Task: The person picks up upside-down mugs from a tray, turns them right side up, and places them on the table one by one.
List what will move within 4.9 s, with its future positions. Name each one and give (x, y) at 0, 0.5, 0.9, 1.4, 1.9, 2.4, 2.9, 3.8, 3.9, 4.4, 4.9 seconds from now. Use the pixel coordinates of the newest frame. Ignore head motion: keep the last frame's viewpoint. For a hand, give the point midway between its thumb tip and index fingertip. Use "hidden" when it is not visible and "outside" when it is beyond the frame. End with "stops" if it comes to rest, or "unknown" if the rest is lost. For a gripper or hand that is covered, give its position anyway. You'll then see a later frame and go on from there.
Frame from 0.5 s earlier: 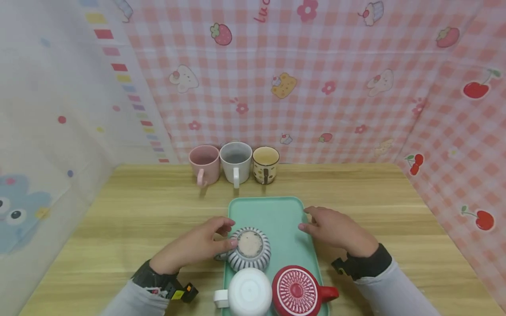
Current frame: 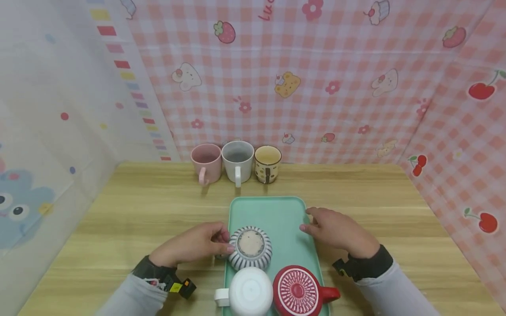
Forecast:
gray and white striped mug: (251, 248) (252, 247) (254, 247) (257, 240) (258, 227) (266, 204) (272, 184) (282, 188) (284, 190) (287, 186) (285, 184)
left hand: (232, 242) (230, 250) (232, 249) (236, 235) (236, 225) (243, 204) (249, 189) (257, 192) (258, 192) (267, 199) (274, 207)
right hand: (300, 217) (299, 218) (299, 218) (298, 218) (299, 218) (298, 219) (297, 219) (276, 224) (275, 224) (278, 221) (284, 217)

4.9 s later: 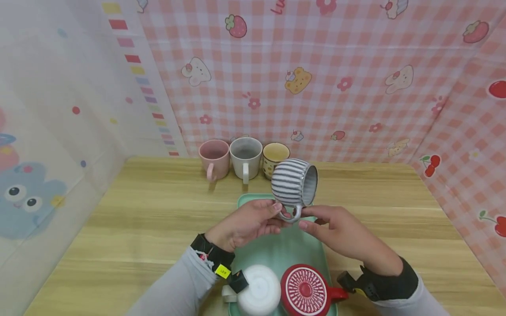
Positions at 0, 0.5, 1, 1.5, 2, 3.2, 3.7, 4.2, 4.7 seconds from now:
gray and white striped mug: (294, 183) (286, 185) (284, 184) (284, 184) (293, 175) (308, 160) (304, 164) stops
left hand: (283, 205) (288, 215) (290, 214) (289, 216) (283, 209) (240, 209) (241, 213) stops
right hand: (293, 216) (293, 214) (292, 212) (291, 212) (306, 201) (308, 170) (305, 174) (301, 178) (300, 180)

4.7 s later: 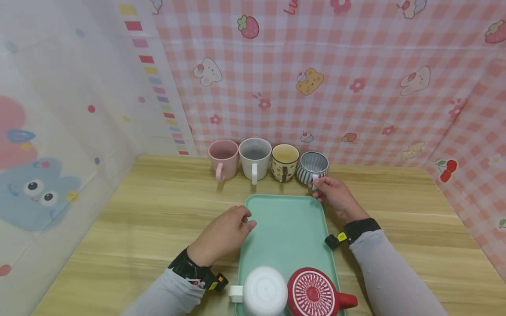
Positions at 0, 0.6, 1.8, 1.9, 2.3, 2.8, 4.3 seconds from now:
right hand: (309, 181) (310, 185) (321, 245) (324, 255) (332, 281) (336, 291) (335, 281)

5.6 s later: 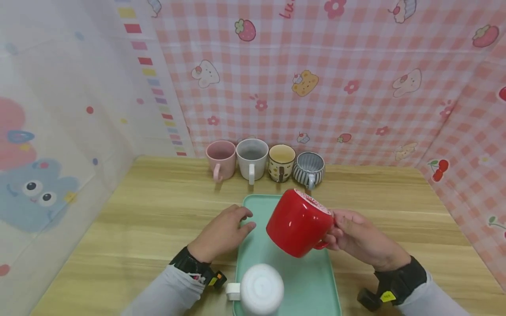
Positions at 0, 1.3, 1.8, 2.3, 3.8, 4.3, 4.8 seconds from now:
red mug: (300, 223) (291, 166) (284, 171) (280, 172) (288, 174) (294, 164) (323, 151)
left hand: (253, 217) (251, 216) (261, 203) (273, 197) (280, 193) (288, 184) (319, 168)
right hand: (328, 223) (305, 185) (299, 189) (296, 190) (280, 203) (290, 221) (321, 234)

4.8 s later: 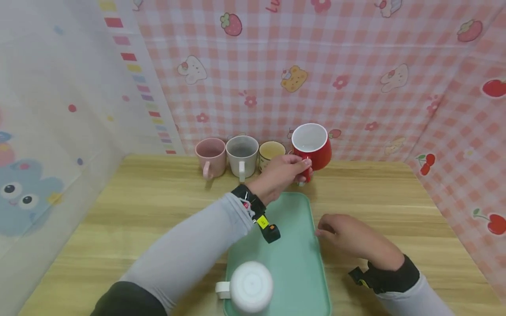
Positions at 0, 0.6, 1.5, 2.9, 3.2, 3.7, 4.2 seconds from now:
red mug: (311, 147) (334, 158) (331, 164) stops
left hand: (308, 165) (333, 172) (332, 175) (295, 180) (264, 184) (235, 213) (229, 269)
right hand: (311, 231) (318, 238) (324, 239) (318, 236) (319, 231) stops

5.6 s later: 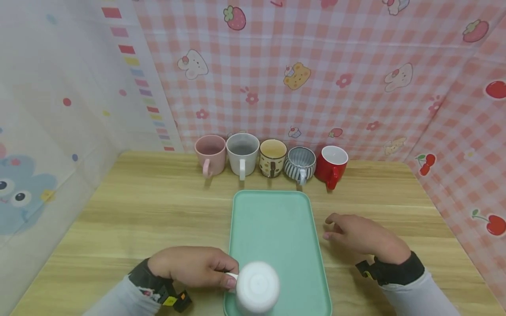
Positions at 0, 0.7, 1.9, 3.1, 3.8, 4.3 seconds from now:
white mug with steel interior: (258, 286) (270, 272) (273, 182) (288, 183) (293, 189) (298, 188)
left hand: (231, 282) (246, 257) (251, 190) (272, 201) (287, 215) (285, 218)
right hand: (319, 229) (317, 229) (303, 231) (292, 210) (300, 213) (303, 209)

